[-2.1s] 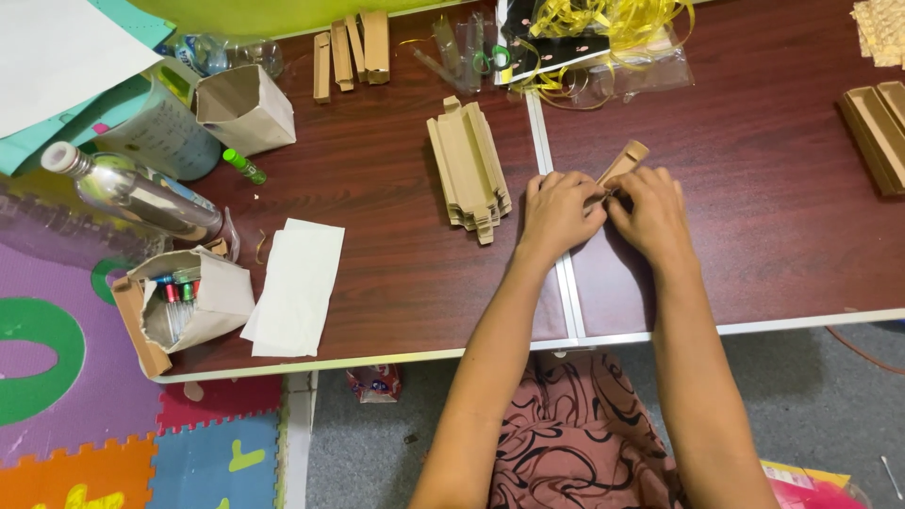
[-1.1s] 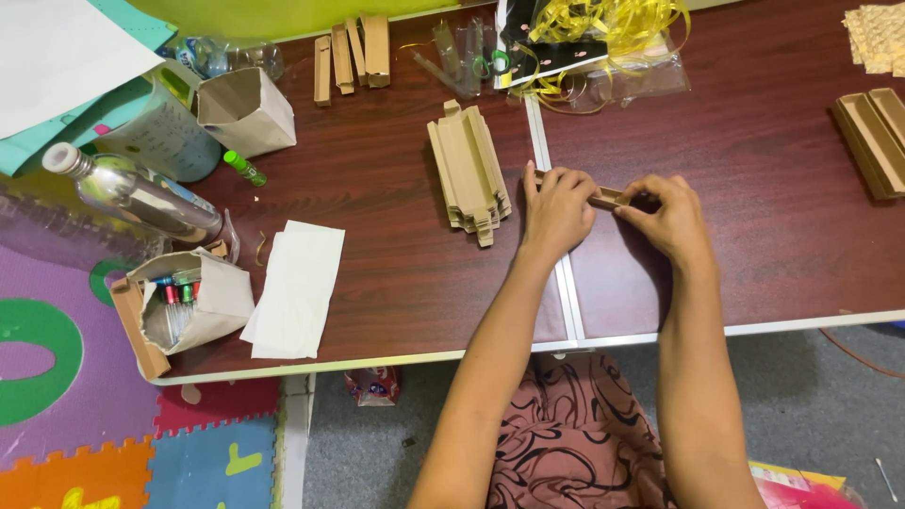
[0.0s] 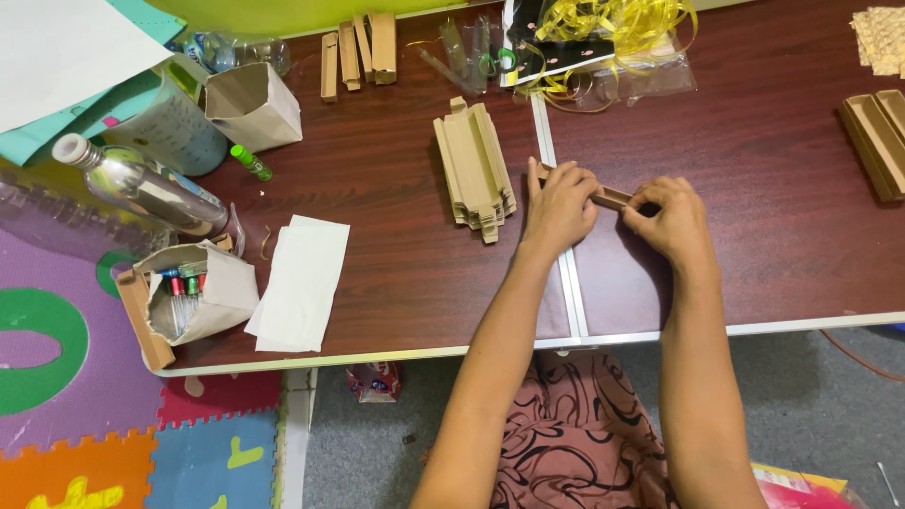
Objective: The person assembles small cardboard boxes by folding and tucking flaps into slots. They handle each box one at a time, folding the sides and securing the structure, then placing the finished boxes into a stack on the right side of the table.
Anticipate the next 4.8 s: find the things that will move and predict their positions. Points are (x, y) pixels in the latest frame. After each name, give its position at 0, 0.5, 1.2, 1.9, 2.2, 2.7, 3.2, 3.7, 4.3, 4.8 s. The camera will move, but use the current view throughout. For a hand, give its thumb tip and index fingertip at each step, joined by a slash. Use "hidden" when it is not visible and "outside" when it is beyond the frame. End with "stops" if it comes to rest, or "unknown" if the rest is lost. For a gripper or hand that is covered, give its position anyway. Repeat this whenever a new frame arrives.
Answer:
narrow brown cardboard box: (597, 192) (616, 196) (632, 205) (638, 204) (640, 208) (641, 212) (626, 190) (625, 197) (635, 208) (627, 202)
left hand: (591, 206)/(597, 202) (571, 199)/(577, 170) (601, 215)/(589, 215) (600, 215)/(589, 212) (604, 217)/(591, 220) (617, 215)/(621, 211) (617, 203)/(621, 193) (623, 201)/(620, 206) (613, 208)/(620, 210) (588, 211)/(599, 173)
right hand: (623, 212)/(631, 211) (647, 214)/(651, 209) (678, 209)/(682, 205) (678, 209)/(682, 207) (678, 208)/(682, 205) (659, 220)/(665, 214) (634, 221)/(645, 217) (623, 239)/(629, 213) (657, 221)/(662, 212) (660, 217)/(661, 212)

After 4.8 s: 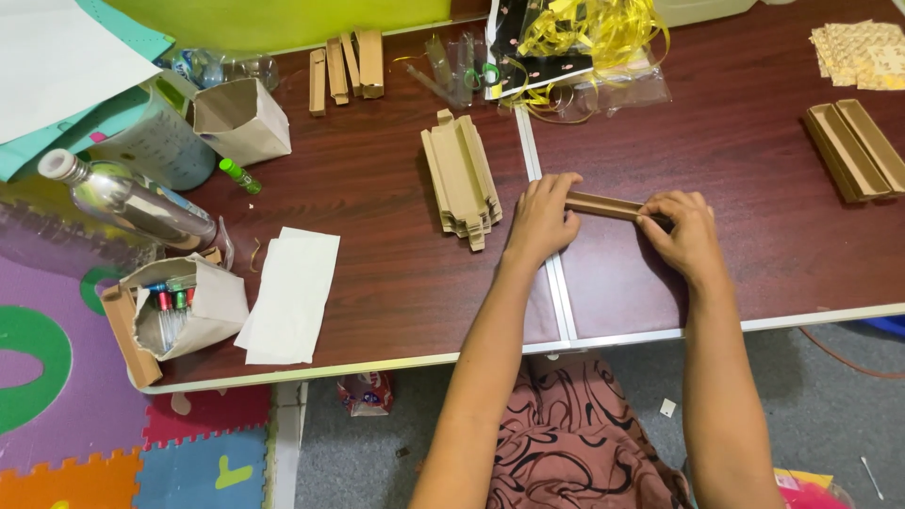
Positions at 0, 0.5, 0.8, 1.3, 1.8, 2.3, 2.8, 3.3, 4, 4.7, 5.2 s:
narrow brown cardboard box: (608, 208) (612, 208) (616, 211) (621, 214) (606, 224) (626, 238) (608, 219) (615, 210) (620, 215) (602, 215) (613, 207)
left hand: (571, 217)/(581, 180) (576, 215)/(575, 212) (594, 222)/(593, 216) (609, 222)/(608, 219) (611, 231)/(610, 213) (600, 221)/(604, 193) (582, 218)/(581, 212) (595, 218)/(600, 213) (611, 224)/(618, 217) (580, 211)/(587, 194) (575, 218)/(571, 213)
right hand: (640, 221)/(641, 217) (644, 218)/(645, 214) (639, 219)/(641, 217) (630, 221)/(632, 212) (627, 214)/(624, 205) (615, 224)/(611, 212) (617, 232)/(619, 226) (641, 219)/(640, 213) (621, 215)/(624, 211) (617, 234)/(613, 222) (649, 218)/(646, 209)

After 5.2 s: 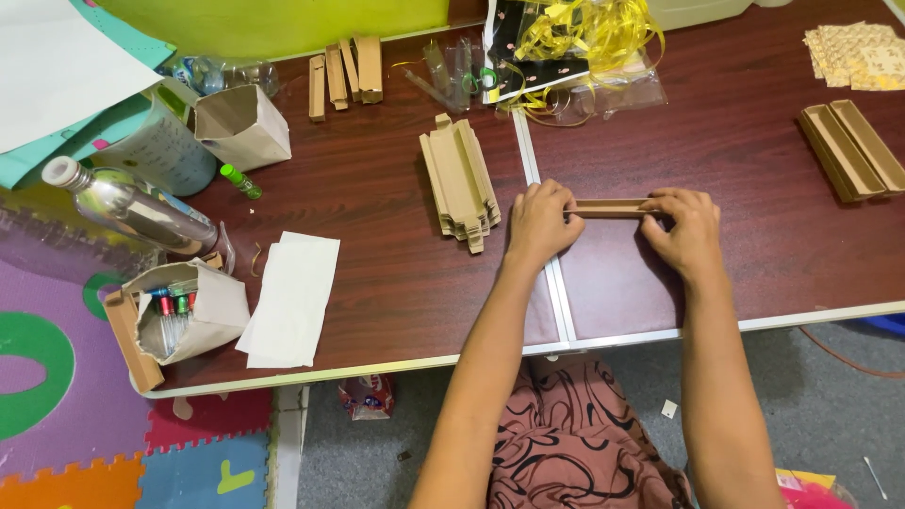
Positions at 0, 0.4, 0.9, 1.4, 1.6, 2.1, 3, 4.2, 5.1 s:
narrow brown cardboard box: (611, 209) (611, 210) (605, 217) (592, 200) (595, 200) (605, 213) (590, 212) (608, 213) (608, 220)
left hand: (573, 220)/(570, 216) (582, 221)/(584, 216) (575, 219)/(580, 215) (589, 217)/(596, 203) (592, 214)/(598, 203) (595, 227)/(602, 221) (589, 222)/(594, 219) (576, 219)/(583, 200) (595, 228)/(596, 222)
right hand: (647, 220)/(644, 212) (640, 220)/(638, 211) (626, 238)/(633, 232) (597, 253)/(614, 249) (599, 258)/(611, 230) (626, 228)/(628, 211) (617, 237)/(624, 232) (626, 225)/(628, 220) (617, 230)/(623, 227)

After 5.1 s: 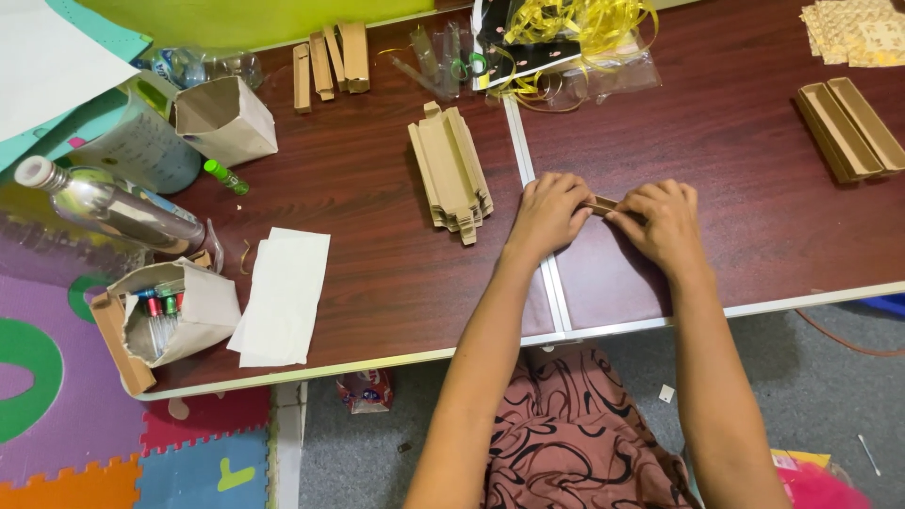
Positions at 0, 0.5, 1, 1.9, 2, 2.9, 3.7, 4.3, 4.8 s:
narrow brown cardboard box: (602, 206) (590, 194) (585, 194) (687, 161) (763, 131) (864, 119) hidden hidden hidden
brown cardboard box blank with end tabs: (450, 165) (450, 165) (450, 165) (450, 165) (450, 165) (450, 165) (450, 165) (442, 159) (431, 153)
left hand: (590, 215)/(590, 209) (584, 197)/(584, 191) (579, 196)/(588, 190) (567, 192)/(576, 155) (567, 193)/(578, 157) (569, 194)/(581, 164) (565, 212)/(580, 187) (399, 202)/(376, 173) (411, 198)/(409, 168)
right hand: (611, 216)/(618, 213) (590, 232)/(607, 224) (577, 249)/(595, 241) (713, 195)/(720, 188) (781, 178)/(790, 176) (893, 150)/(892, 145) (599, 145)/(597, 138) (422, 193)/(438, 191) (447, 171)/(447, 176)

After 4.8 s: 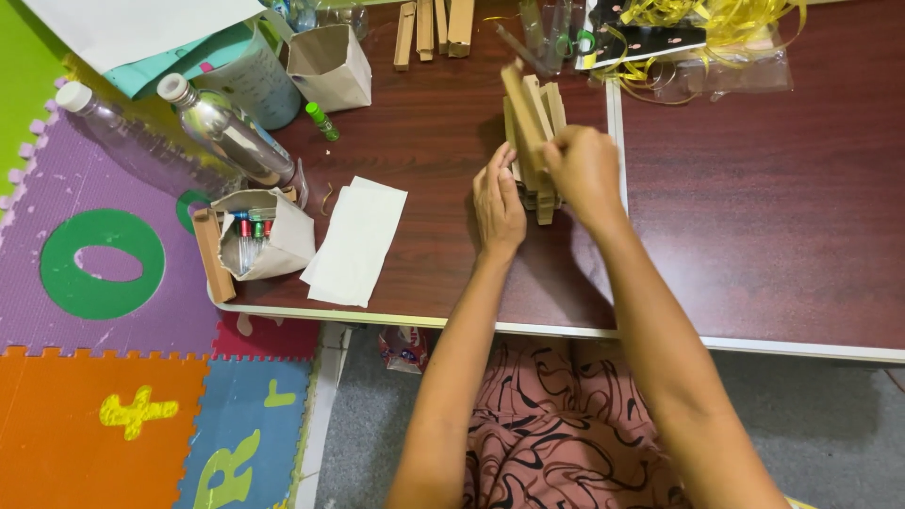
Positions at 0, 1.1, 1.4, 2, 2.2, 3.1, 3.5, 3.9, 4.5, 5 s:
brown cardboard box blank with end tabs: (532, 130) (688, 180) (687, 182) (688, 183) (687, 189) (692, 195) stops
left hand: (503, 172)/(507, 142) (666, 198)/(675, 191) (668, 199)/(675, 196) (663, 199)/(672, 192) (663, 206)/(670, 199) (673, 200)/(681, 194) (679, 216)/(676, 187) (681, 219)/(675, 183) (683, 227)/(681, 189) (672, 212)/(671, 212)
right hand: (545, 151)/(543, 156) (717, 198)/(720, 196) (711, 201)/(714, 194) (696, 210)/(706, 194) (699, 211)/(709, 199) (695, 199)/(685, 197) (700, 201)/(711, 190) (690, 207)/(709, 185) (692, 212)/(700, 183) (697, 212)/(698, 209)

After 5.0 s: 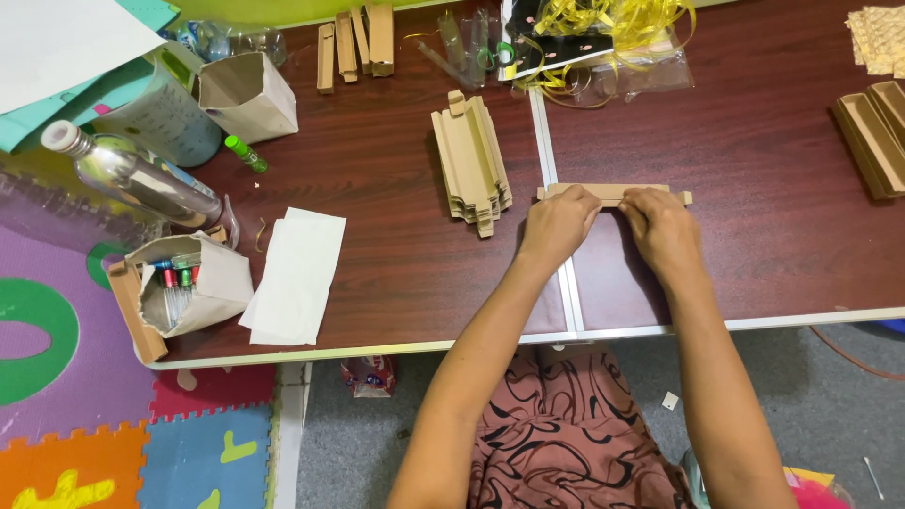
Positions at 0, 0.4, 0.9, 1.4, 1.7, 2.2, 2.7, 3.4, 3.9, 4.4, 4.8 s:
brown cardboard box blank with end tabs: (612, 195) (609, 195) (606, 194) (613, 194) (618, 198) (613, 220) (612, 222) (609, 232) (608, 237) stops
left hand: (598, 210)/(597, 210) (597, 203)/(594, 205) (597, 201)/(597, 197) (595, 204)/(593, 202) (599, 222)/(608, 192) (617, 213)/(615, 189) (610, 208)/(621, 172) (612, 211)/(618, 177) stops
right hand: (621, 208)/(621, 205) (627, 190)/(622, 180) (622, 196)/(621, 191) (629, 200)/(631, 186) (641, 183)/(652, 172) (630, 180)/(642, 163) (633, 179)/(630, 171) (633, 179)/(631, 172) (626, 186)/(624, 181) stops

